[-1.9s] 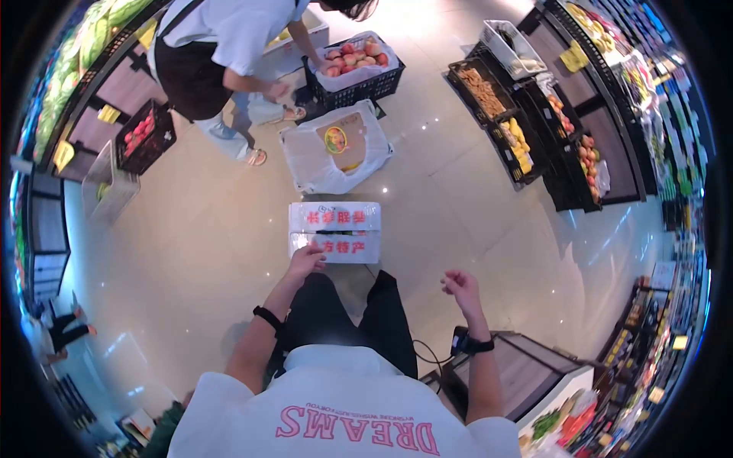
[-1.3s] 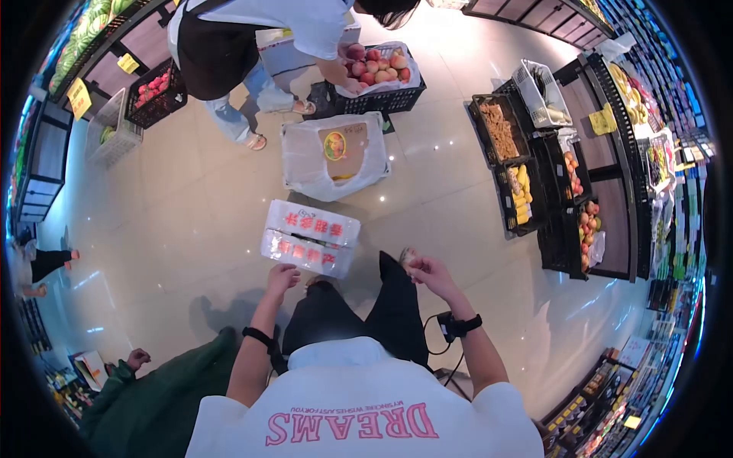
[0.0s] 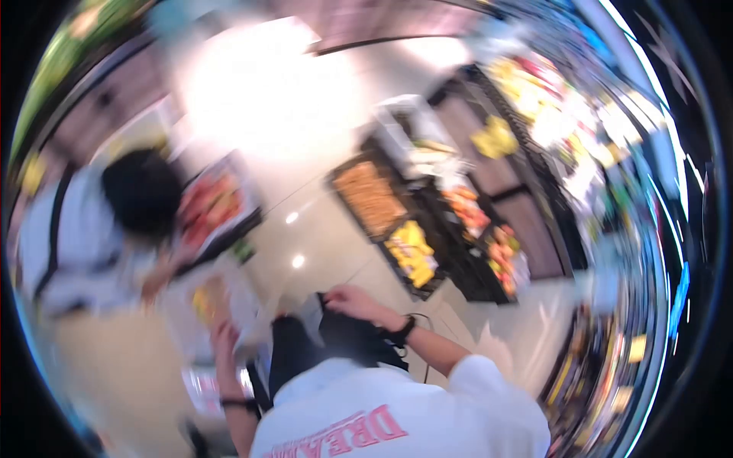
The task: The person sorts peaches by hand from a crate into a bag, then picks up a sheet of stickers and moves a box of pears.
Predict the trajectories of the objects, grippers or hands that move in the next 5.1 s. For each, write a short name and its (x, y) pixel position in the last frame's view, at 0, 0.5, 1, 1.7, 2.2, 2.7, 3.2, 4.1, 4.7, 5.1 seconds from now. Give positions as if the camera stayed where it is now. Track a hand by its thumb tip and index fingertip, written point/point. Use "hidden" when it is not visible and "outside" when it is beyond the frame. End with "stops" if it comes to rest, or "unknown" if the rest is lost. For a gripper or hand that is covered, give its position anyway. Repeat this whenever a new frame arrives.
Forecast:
large pink and yellow peach: hidden hidden hidden (220, 167) (220, 167) (220, 167) (220, 171) (220, 167) (244, 164) (258, 178)
left hand: (229, 324)/(228, 320) (222, 278)/(222, 276) (194, 318)/(193, 314) (290, 355)/(284, 360) (265, 203)/(261, 210) (257, 137)/(254, 142) (248, 166)/(241, 173) (262, 175)/(260, 174) (248, 177)/(240, 177) (266, 184)/(256, 190)
right hand: (331, 303)/(330, 299) (369, 217)/(366, 215) (344, 131)/(340, 128) (318, 29)/(311, 33) (249, 40)/(246, 43) (217, 108)/(219, 114) (232, 164)/(225, 175) (224, 167)/(212, 174) (246, 163)/(239, 173) (243, 185)/(244, 191)

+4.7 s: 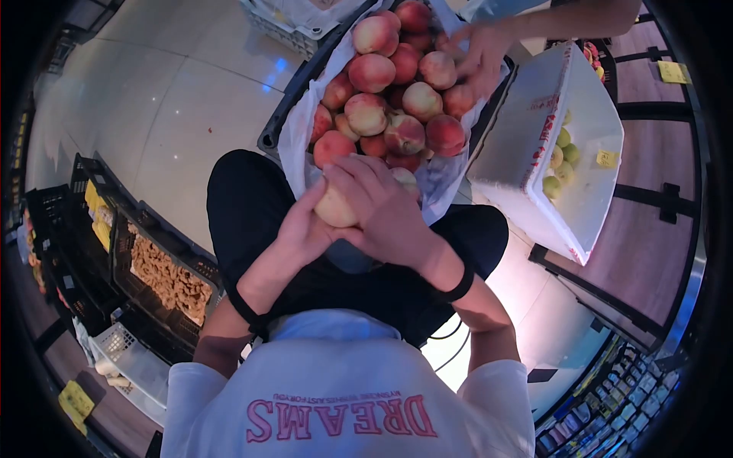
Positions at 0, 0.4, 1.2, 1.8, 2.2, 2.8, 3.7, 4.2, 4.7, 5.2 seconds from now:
large pink and yellow peach: (338, 204) (262, 179) (261, 195) (314, 201) (311, 262) (284, 279) (253, 267) (245, 269) stops
peach with green leaves: (334, 149) (329, 154) (412, 177) (429, 160) (363, 213) (341, 222) (295, 208) (289, 211) (283, 208) (282, 207)
yellow peach with red blush: (365, 113) (365, 113) (365, 113) (365, 113) (365, 113) (360, 112) (359, 169) (358, 142) stops
pink-red peach: (371, 72) (371, 72) (371, 72) (371, 72) (371, 72) (371, 72) (371, 72) (373, 101) (395, 132) (366, 176)
left hand: (315, 176)/(348, 173) (230, 175)/(272, 152) (220, 178)/(279, 162) (282, 164)/(338, 164) (281, 212)/(360, 241) (257, 239)/(339, 229) (221, 244)/(292, 214) (215, 245)/(281, 203) (210, 241)/(279, 207) (214, 238)/(286, 229)
right hand: (347, 217)/(342, 163) (335, 162)/(321, 147) (453, 135)/(426, 123) (419, 178)/(424, 139) (371, 260)/(355, 179) (351, 129)/(373, 97) (355, 152)/(368, 129) (372, 110)/(368, 84) (398, 145)/(405, 110) (368, 184)/(367, 160)

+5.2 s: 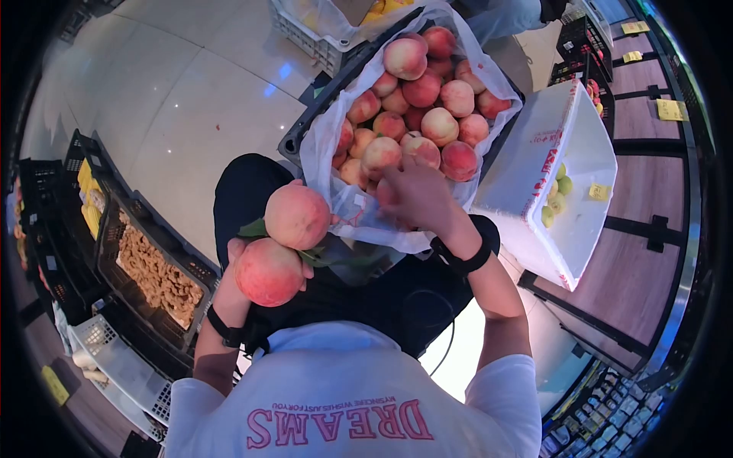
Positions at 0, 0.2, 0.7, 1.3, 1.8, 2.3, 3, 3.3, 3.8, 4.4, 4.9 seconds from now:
large pink and yellow peach: (268, 273) (265, 274) (259, 277) (263, 272) (265, 270) (264, 274) (249, 291) (270, 279) (264, 272) (267, 270) (266, 279)
peach with green leaves: (297, 215) (292, 217) (286, 219) (289, 214) (289, 214) (288, 216) (255, 244) (286, 221) (289, 213) (292, 212) (291, 219)
red and cream peach: hidden hidden hidden hidden hidden hidden hidden (378, 129) (453, 134) (442, 129) (340, 140)
left hand: (233, 239)/(306, 237) (224, 238)/(302, 235) (222, 239)/(296, 225) (226, 243)/(303, 225) (225, 243)/(306, 227) (227, 248)/(306, 231) (222, 261)/(268, 227) (245, 248)/(299, 255) (224, 243)/(306, 226) (226, 240)/(305, 228) (226, 248)/(303, 226)
right hand: (390, 201)/(390, 177) (367, 166)/(371, 146) (349, 122)/(365, 101) (347, 107)/(373, 84) (389, 125)/(406, 96) (338, 143)/(338, 122) (333, 128)/(336, 113) (387, 129)/(388, 112) (478, 126)/(447, 119) (461, 125)/(442, 114) (333, 153)/(343, 126)

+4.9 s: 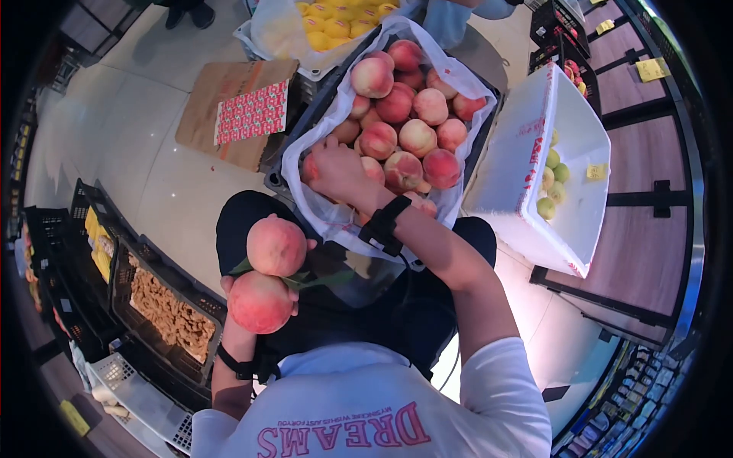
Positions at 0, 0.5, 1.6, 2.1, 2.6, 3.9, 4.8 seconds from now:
large pink and yellow peach: (259, 302) (284, 271) (301, 236) (307, 228) (316, 208) (399, 179) (393, 176)
peach with green leaves: (276, 246) (296, 214) (377, 132) (347, 130) (344, 124) stops
left hand: (219, 277)/(290, 251) (239, 239)/(306, 228) (252, 210)/(306, 198) (282, 242)/(313, 202) (314, 228)/(314, 186) (314, 235)/(321, 200) (304, 241)/(318, 201)
right hand: (315, 180)/(321, 153) (326, 195)/(315, 170) (387, 130)/(378, 130) (340, 145)/(362, 114) (348, 160)/(363, 123) (398, 196)/(411, 146) (359, 88)/(376, 52)

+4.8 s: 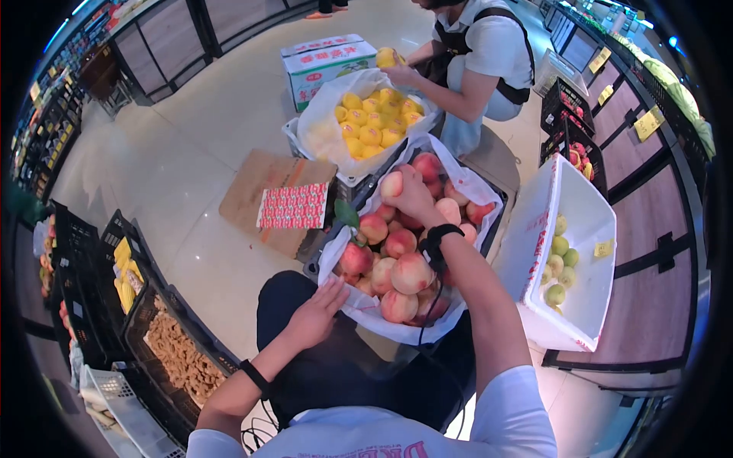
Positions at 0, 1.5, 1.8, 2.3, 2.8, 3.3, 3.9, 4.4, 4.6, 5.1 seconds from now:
cream peach with pink patches: (396, 187) (407, 211) (396, 213) (395, 207) stops
peach with dark red patch: hidden hidden hidden hidden (459, 190) (457, 188) (466, 186) (479, 198) (477, 202) (480, 205)
left hand: (332, 321)/(348, 290) (338, 316)/(349, 288) (345, 312)/(351, 287) (343, 301)/(349, 288) stops
right hand: (387, 198)/(402, 167) (402, 207)/(414, 195) (392, 212)/(404, 200) (466, 198)/(469, 194) (467, 189)/(473, 182) (452, 184)/(465, 176) (460, 186)/(480, 174) (506, 195)/(478, 188) (503, 201)/(470, 195) (507, 204)/(476, 197)

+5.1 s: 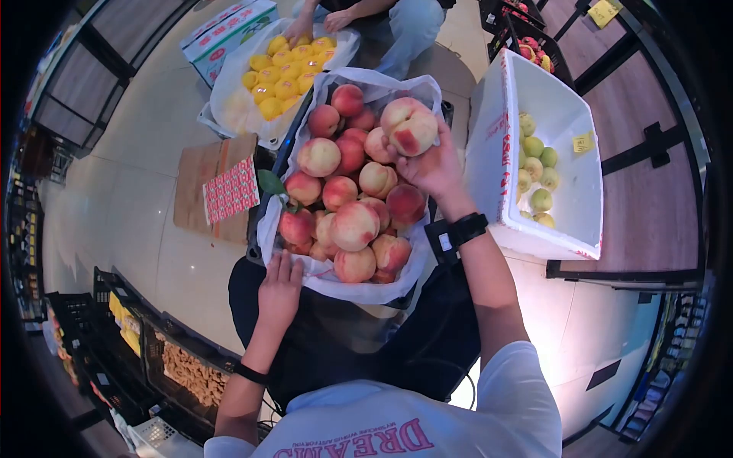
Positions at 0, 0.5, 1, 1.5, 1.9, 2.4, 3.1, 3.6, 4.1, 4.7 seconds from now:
peach with dark red patch: (409, 126) (391, 168) (375, 181) stops
pale pink and red peach: (380, 145) (380, 145) (380, 145) (380, 145) (382, 144) (400, 102) (320, 180) (314, 204) stops
left hand: (295, 278)/(295, 262) (315, 287)/(310, 260) (310, 279)/(316, 263) stops
right hand: (441, 116)/(399, 118) (388, 179)/(400, 139) (369, 202)/(382, 160) (401, 149)/(382, 120) (392, 153)/(373, 129) (418, 93)/(396, 94) (320, 188)/(315, 154) (322, 219)/(312, 189) (385, 133)/(382, 123) (380, 155)/(381, 131)

